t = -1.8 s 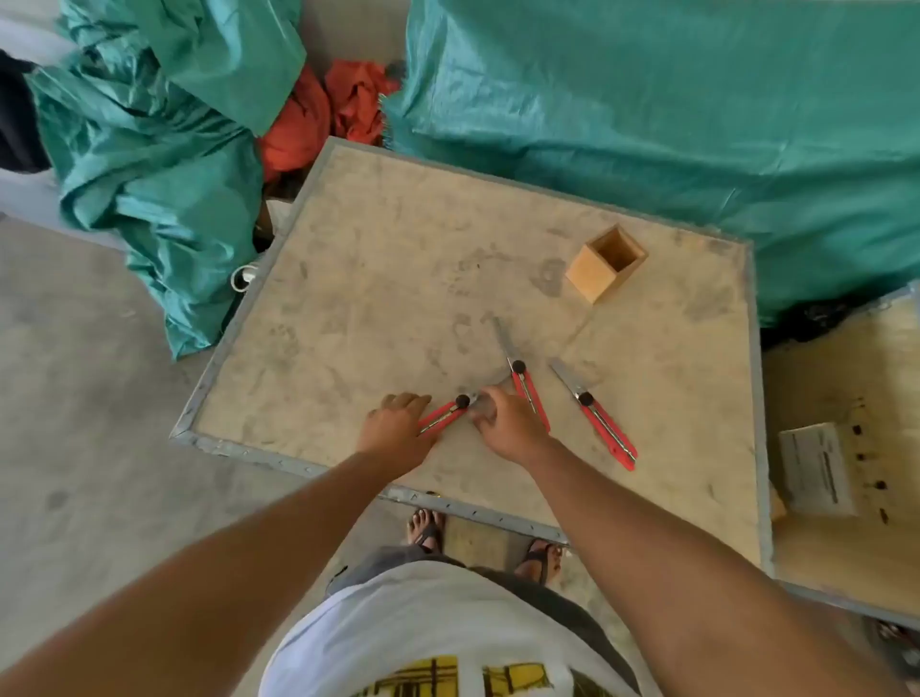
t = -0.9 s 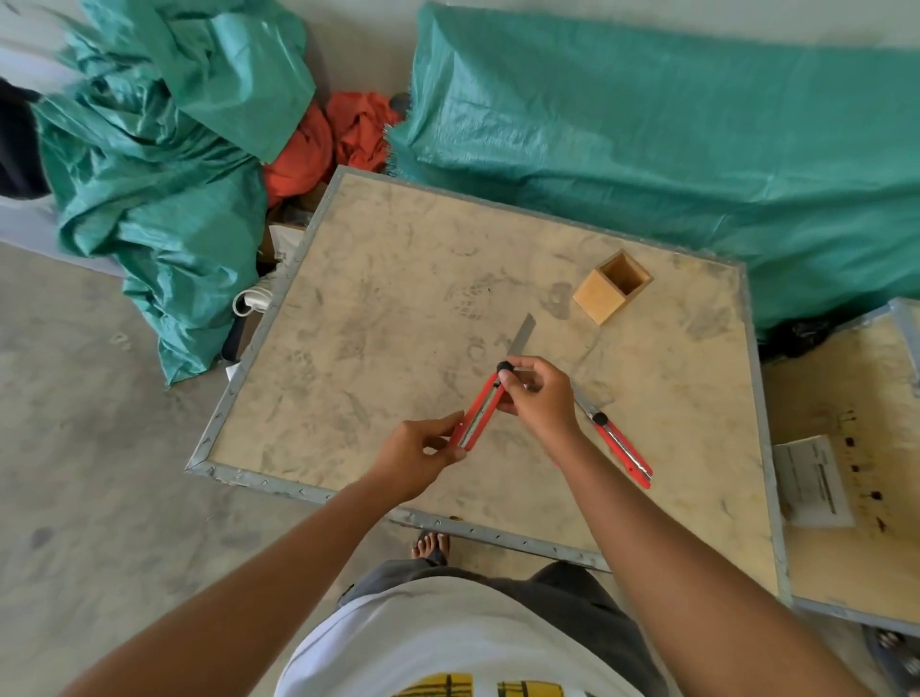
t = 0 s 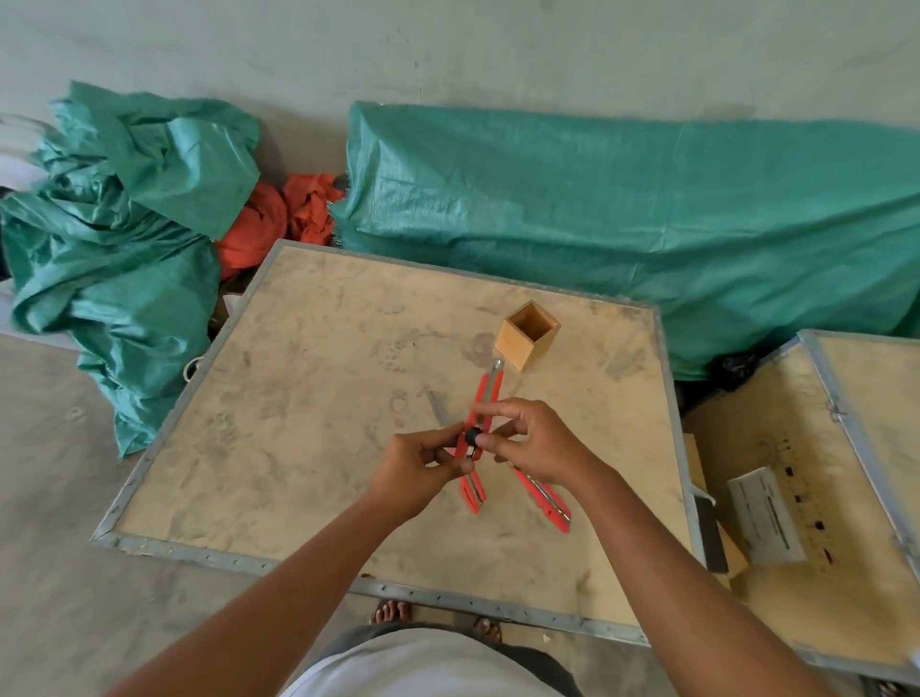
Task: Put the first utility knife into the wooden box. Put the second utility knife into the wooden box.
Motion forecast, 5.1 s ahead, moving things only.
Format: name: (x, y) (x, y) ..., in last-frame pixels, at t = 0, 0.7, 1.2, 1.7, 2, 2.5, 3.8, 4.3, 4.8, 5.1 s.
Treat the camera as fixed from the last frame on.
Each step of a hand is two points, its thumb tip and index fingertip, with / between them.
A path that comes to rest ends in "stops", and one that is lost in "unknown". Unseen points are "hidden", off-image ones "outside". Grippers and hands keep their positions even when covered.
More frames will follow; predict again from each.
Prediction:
red utility knife: (482, 410) (548, 381) (558, 322) (560, 290) (549, 305) (538, 309) stops
red utility knife: (469, 481) (469, 481) (469, 481) (469, 481) (469, 481) (469, 481) (485, 457) (519, 417) (522, 392) (520, 383)
left hand: (470, 466)/(468, 426) (556, 443)/(561, 401) (556, 374)/(556, 333) (552, 338)/(520, 300) (549, 340)/(518, 304) (529, 356)/(501, 325) (492, 498)/(485, 461) (531, 471)/(521, 425) (524, 452)/(517, 408) (523, 448)/(517, 403)
right hand: (477, 438)/(466, 417) (546, 415)/(544, 399) (562, 330)/(561, 312) (569, 295)/(565, 282) (560, 309)/(555, 295) (565, 326)/(563, 313) (486, 429)/(482, 421) (522, 388)/(517, 377) (536, 420)/(524, 408) (528, 413)/(529, 403)

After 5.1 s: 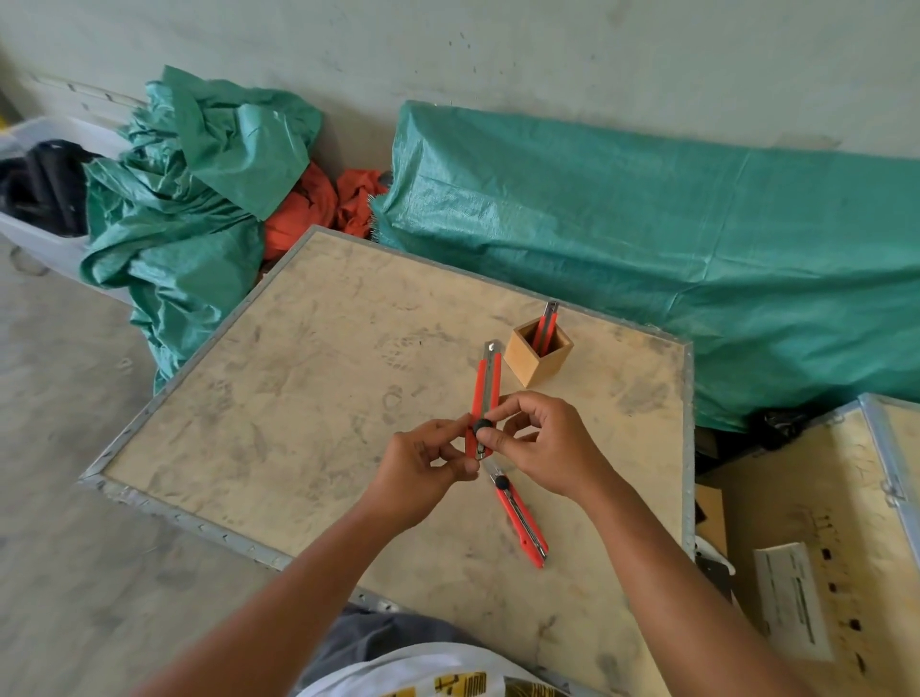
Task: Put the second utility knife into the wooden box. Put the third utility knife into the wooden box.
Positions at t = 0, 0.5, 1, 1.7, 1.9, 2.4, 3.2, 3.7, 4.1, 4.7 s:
red utility knife: (486, 398) (498, 388) (523, 381) (577, 299) (568, 313) (560, 325) (568, 320) stops
red utility knife: (520, 519) (520, 519) (520, 519) (520, 519) (520, 519) (520, 519) (520, 519) (520, 521) (509, 495) (488, 379)
left hand: (471, 467)/(474, 417) (486, 457)/(490, 406) (498, 442)/(515, 392) (553, 360)/(516, 316) (551, 358)/(519, 318) (547, 362)/(515, 322) (519, 501)/(496, 457) (507, 544)/(510, 506) (498, 524)/(500, 499) (461, 414)/(471, 397)
right hand: (481, 429)/(486, 419) (494, 423)/(495, 395) (527, 385)/(526, 373) (576, 310)/(578, 295) (570, 322)/(569, 308) (558, 344)/(560, 324) (541, 463)/(533, 448) (513, 493)/(502, 481) (514, 467)/(513, 455) (484, 395)/(478, 384)

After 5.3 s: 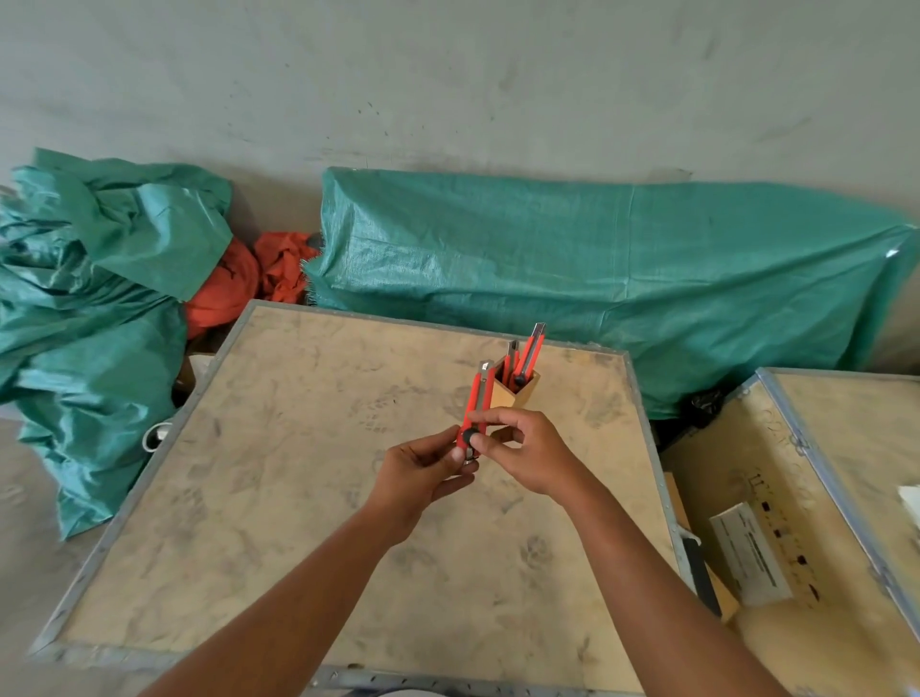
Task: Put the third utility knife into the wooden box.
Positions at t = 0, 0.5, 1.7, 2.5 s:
red utility knife: (476, 410) (495, 398) (537, 339) (526, 361)
left hand: (462, 456)/(468, 432) (470, 449)/(475, 429) (531, 379)/(487, 349) (521, 398)/(488, 365)
right hand: (471, 436)/(466, 422) (479, 432)/(485, 422) (539, 349)/(534, 336) (530, 374)/(523, 360)

